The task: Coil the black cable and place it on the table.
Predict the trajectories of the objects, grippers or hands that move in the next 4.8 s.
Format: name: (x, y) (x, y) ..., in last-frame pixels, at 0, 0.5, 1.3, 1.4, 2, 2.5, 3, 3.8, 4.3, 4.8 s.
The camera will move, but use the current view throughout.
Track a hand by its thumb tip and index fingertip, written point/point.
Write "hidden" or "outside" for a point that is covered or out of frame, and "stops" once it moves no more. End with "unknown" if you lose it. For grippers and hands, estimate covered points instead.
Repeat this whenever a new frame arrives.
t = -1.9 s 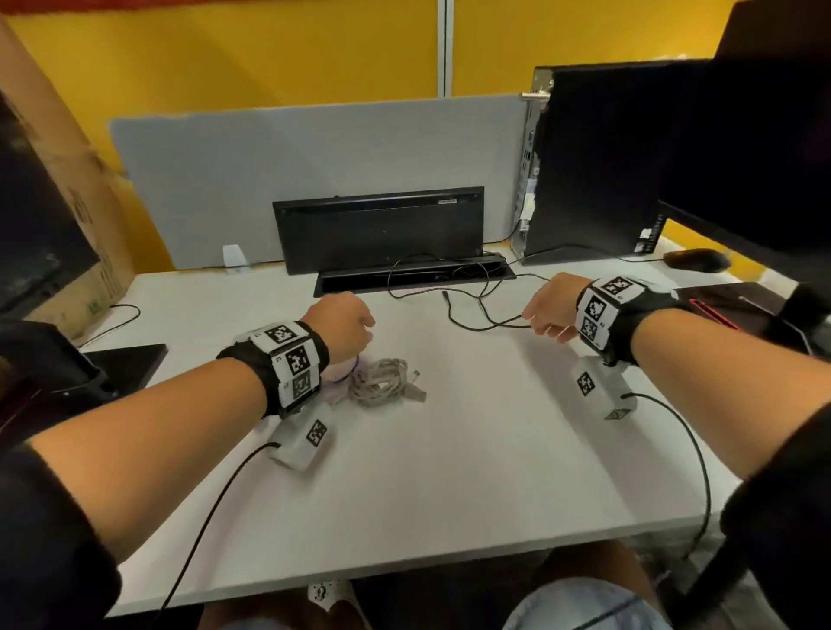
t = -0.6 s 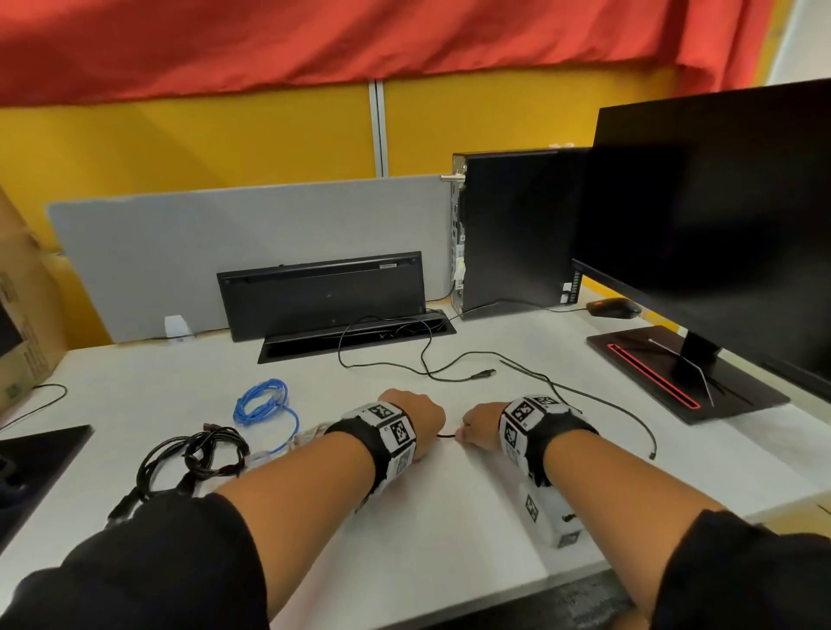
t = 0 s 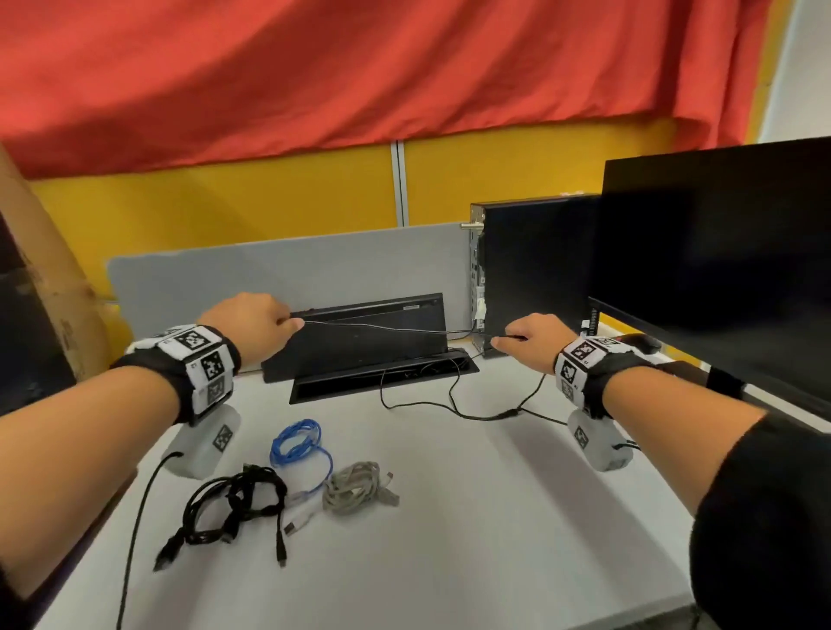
thin black USB cable: (454, 334) (417, 231) (397, 339) (391, 341) (460, 305) (430, 366) (402, 386) (368, 376) (395, 382) (363, 363)
left hand: (301, 315)/(277, 342) (191, 278)/(173, 303) (161, 279)/(177, 279) (184, 287)/(196, 282) (345, 375)/(367, 397) (355, 300)/(386, 313) (374, 358)/(374, 331) (353, 318)/(364, 320) (396, 369)/(423, 373) (356, 304)/(376, 305)
right hand: (492, 338)/(520, 353) (491, 219)/(509, 242) (454, 348)/(452, 358) (458, 351)/(454, 364) (515, 271)/(506, 282) (477, 396)/(476, 413) (407, 386)/(428, 408) (390, 414)/(396, 432) (411, 333)/(408, 337) (415, 410)/(411, 430)

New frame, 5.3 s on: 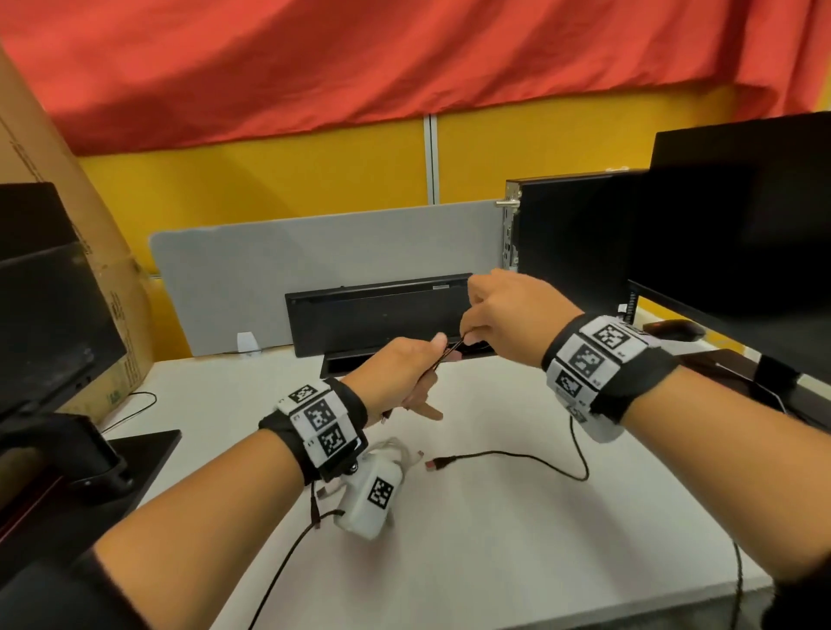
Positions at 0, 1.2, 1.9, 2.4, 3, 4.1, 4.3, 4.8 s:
thin black USB cable: (445, 356) (441, 430) (441, 412) (439, 391) (443, 398) (368, 316) (343, 316) (364, 331)
left hand: (445, 342)/(460, 372) (438, 376)/(437, 415) (426, 369)/(422, 404) (415, 346)/(414, 376) (423, 350)/(428, 380) (345, 287)/(355, 309) (316, 292)/(327, 313) (336, 301)/(346, 325)
right hand: (464, 327)/(458, 331) (431, 412)/(465, 410) (487, 396)/(465, 401) (518, 386)/(505, 384) (438, 445)/(442, 404) (376, 346)/(367, 338) (413, 302)/(393, 301) (421, 315)/(409, 311)

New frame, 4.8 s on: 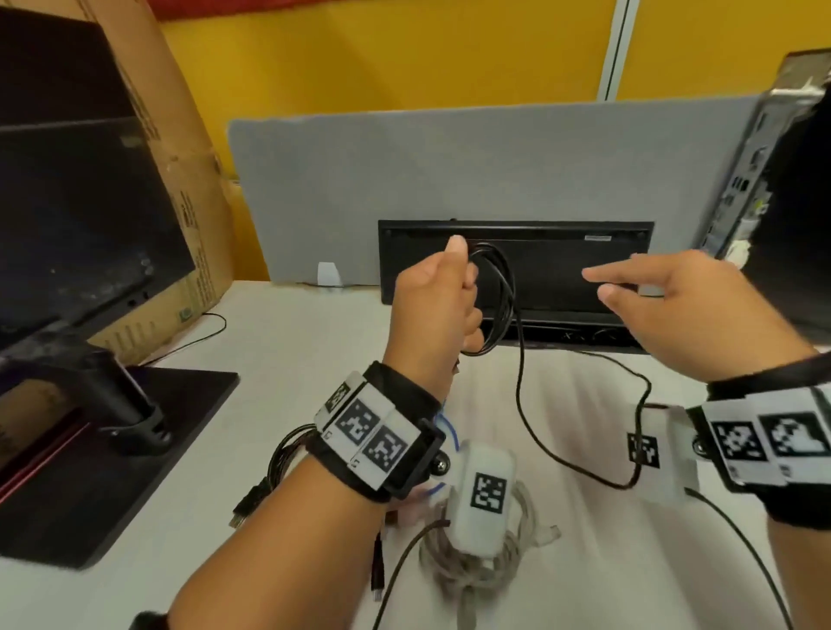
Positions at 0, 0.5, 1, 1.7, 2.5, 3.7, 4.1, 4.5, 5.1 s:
thin black USB cable: (497, 301) (510, 313) (525, 295) (531, 278) (520, 268) (473, 291) (509, 294) (524, 292) (532, 289)
left hand: (457, 242)/(469, 286) (484, 252)/(499, 289) (487, 237)/(501, 279) (483, 245)/(512, 277) (469, 263)/(504, 275) (438, 247)/(440, 291) (469, 256)/(493, 286) (479, 254)/(509, 279) (492, 256)/(512, 284)
right hand: (600, 287)/(575, 275) (551, 304)/(548, 318) (563, 270)/(549, 254) (544, 266)/(524, 281) (619, 234)/(596, 243) (672, 229)/(670, 248) (599, 263)/(595, 263) (604, 236)/(590, 217) (571, 266)/(559, 264)

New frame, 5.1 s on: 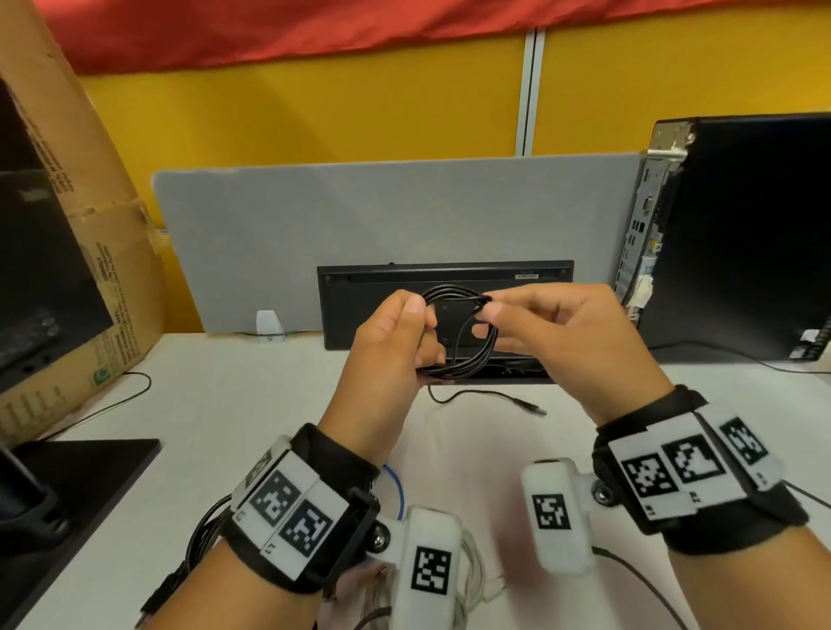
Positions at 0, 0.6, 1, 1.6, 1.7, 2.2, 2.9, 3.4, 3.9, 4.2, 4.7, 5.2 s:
thin black USB cable: (457, 333) (484, 343) (444, 328) (428, 318) (429, 321) (437, 323) (445, 318) (455, 313) (471, 329) (470, 341) (477, 363) (464, 365)
left hand: (417, 302)/(436, 329) (448, 331)/(472, 351) (414, 319)/(430, 320) (397, 312)/(413, 316) (398, 313)/(407, 308) (404, 313)/(415, 315) (423, 325)/(432, 315) (447, 335)/(460, 321) (450, 348)/(453, 350) (459, 367)/(426, 338) (488, 340)/(498, 315) (434, 323)/(453, 329)
right hand: (491, 309)/(480, 307) (471, 332)/(473, 272) (494, 317)/(493, 331) (509, 333)/(489, 332) (514, 339)/(495, 336) (502, 378)/(515, 387) (497, 338)/(489, 345) (474, 308)/(455, 320) (465, 320)/(481, 350) (483, 347)/(474, 347) (491, 387)/(471, 347) (506, 323)/(516, 351)

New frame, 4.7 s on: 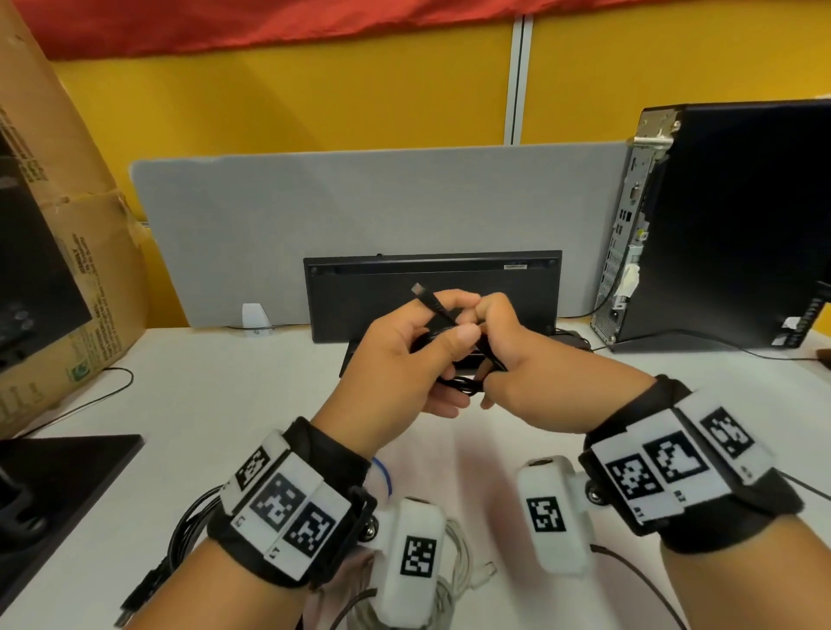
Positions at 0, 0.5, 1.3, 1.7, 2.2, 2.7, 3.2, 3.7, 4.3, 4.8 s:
thin black USB cable: (462, 351) (450, 353) (436, 313) (447, 317) (446, 328) (424, 316) (428, 303) (429, 295) (417, 292) (452, 307)
left hand: (474, 326)/(483, 302) (419, 312)/(439, 317) (397, 292)/(407, 295) (425, 309)/(416, 315) (429, 326)/(420, 335) (395, 313)/(387, 318) (403, 305)/(391, 320) (407, 300)/(398, 316) (405, 304)/(396, 317) (429, 309)/(434, 321)
right hand: (477, 375)/(457, 335) (492, 311)/(502, 338) (515, 298)/(503, 301) (469, 320)/(451, 325) (446, 350)/(438, 344) (524, 238)/(490, 280) (537, 276)/(529, 289) (493, 293)/(471, 273) (442, 306)/(425, 307) (450, 307)/(450, 278)

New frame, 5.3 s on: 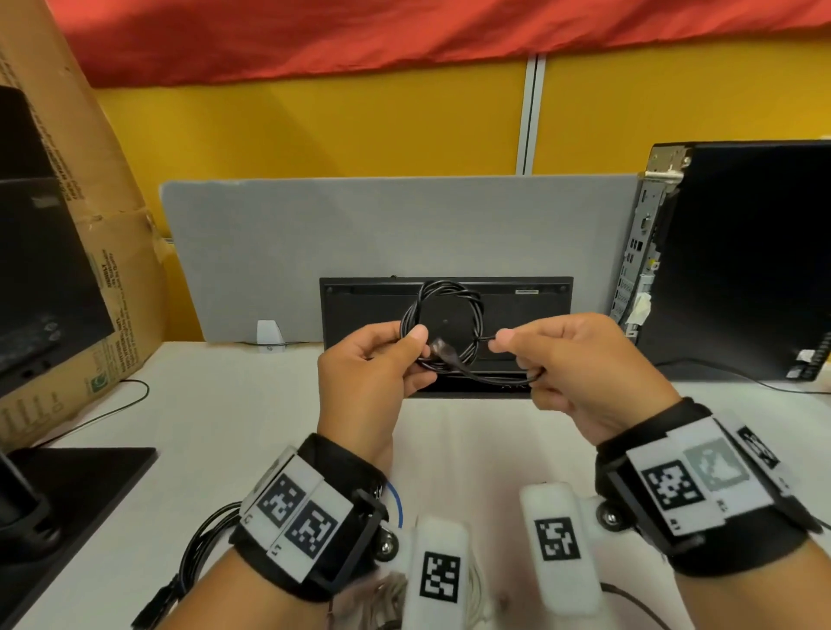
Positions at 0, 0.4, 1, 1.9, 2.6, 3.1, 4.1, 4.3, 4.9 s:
thin black USB cable: (444, 327) (448, 325) (438, 318) (472, 340) (466, 335) (478, 342) (446, 321) (445, 329) (456, 354)
left hand: (419, 331)/(419, 327) (433, 335)/(438, 344) (443, 341)/(448, 349) (465, 355)/(491, 363) (439, 323)/(476, 347) (462, 320)/(499, 347) (425, 323)/(446, 331) (427, 340)/(439, 339) (432, 313)/(457, 331)
right hand: (498, 336)/(493, 352) (501, 355)/(500, 367) (479, 327)/(463, 326) (492, 333)/(495, 322) (474, 403)/(449, 303) (450, 400)/(470, 315) (478, 328)/(478, 314) (472, 340)/(479, 316) (483, 375)/(462, 339)

